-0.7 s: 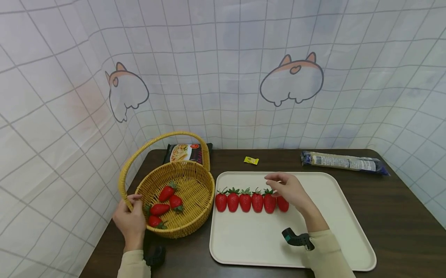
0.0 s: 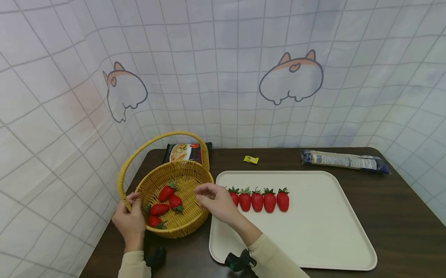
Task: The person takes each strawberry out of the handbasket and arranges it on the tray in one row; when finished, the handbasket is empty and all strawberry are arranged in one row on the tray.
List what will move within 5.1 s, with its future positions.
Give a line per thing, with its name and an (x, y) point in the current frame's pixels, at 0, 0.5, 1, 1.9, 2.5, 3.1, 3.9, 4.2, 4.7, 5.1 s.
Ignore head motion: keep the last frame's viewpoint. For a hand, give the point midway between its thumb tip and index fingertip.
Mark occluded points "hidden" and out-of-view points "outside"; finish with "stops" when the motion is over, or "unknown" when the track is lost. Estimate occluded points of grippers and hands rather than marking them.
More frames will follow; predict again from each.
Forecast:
red strawberry: (155, 222) (155, 222) (155, 222) (154, 222) (154, 222) (153, 223) (158, 219) (159, 221) (167, 207) (183, 200)
right hand: (197, 192) (179, 195) (161, 208) (158, 217) (158, 220) (157, 218) (161, 211) (162, 214) (167, 201) (183, 191)

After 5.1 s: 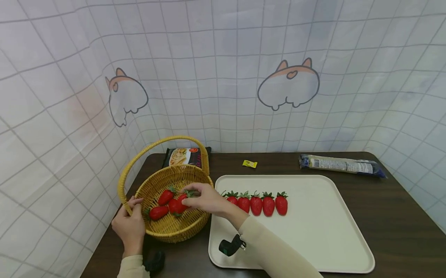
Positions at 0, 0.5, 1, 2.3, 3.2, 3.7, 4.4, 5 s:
red strawberry: (183, 203) (205, 196) (229, 195) (288, 187) (304, 196) (305, 198) (299, 203) (294, 204)
right hand: (183, 195) (206, 188) (228, 188) (286, 175) (300, 182) (299, 185) (293, 195) (291, 197)

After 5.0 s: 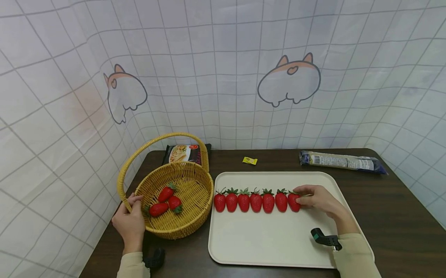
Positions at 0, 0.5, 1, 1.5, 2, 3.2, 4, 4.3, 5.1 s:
red strawberry: (175, 204) (175, 204) (175, 204) (175, 204) (175, 204) (175, 204) (175, 204) (175, 204) (175, 214)
right hand: (291, 194) (290, 194) (296, 187) (286, 176) (235, 187) (171, 198) (174, 190) (173, 192) (173, 209)

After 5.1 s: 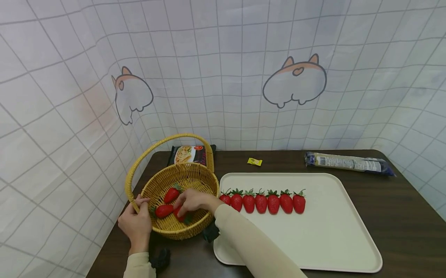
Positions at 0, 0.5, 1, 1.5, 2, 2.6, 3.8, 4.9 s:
red strawberry: (180, 214) (179, 220) (178, 222) (176, 211) (186, 202) (207, 205) (269, 176) (305, 173)
right hand: (178, 210) (179, 218) (177, 218) (175, 208) (185, 200) (206, 202) (269, 171) (302, 166)

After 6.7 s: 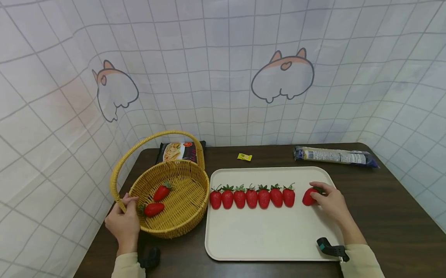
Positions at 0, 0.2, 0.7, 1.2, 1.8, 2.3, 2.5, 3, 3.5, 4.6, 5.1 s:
red strawberry: (311, 196) (309, 196) (308, 196) (305, 196) stops
right hand: (306, 187) (306, 188) (303, 189) (301, 190) (299, 190) (298, 189) (298, 189) (310, 182) (298, 177) (182, 200) (168, 203)

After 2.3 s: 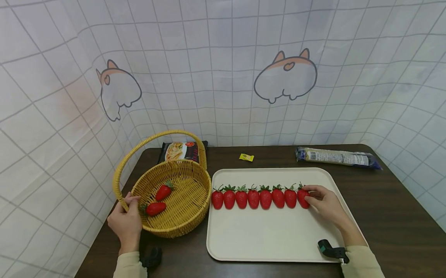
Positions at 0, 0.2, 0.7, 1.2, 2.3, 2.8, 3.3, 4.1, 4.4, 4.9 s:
right hand: (300, 190) (300, 190) (312, 183) (300, 178) (184, 199) (170, 203) (163, 199) (158, 203) (156, 204) (156, 209)

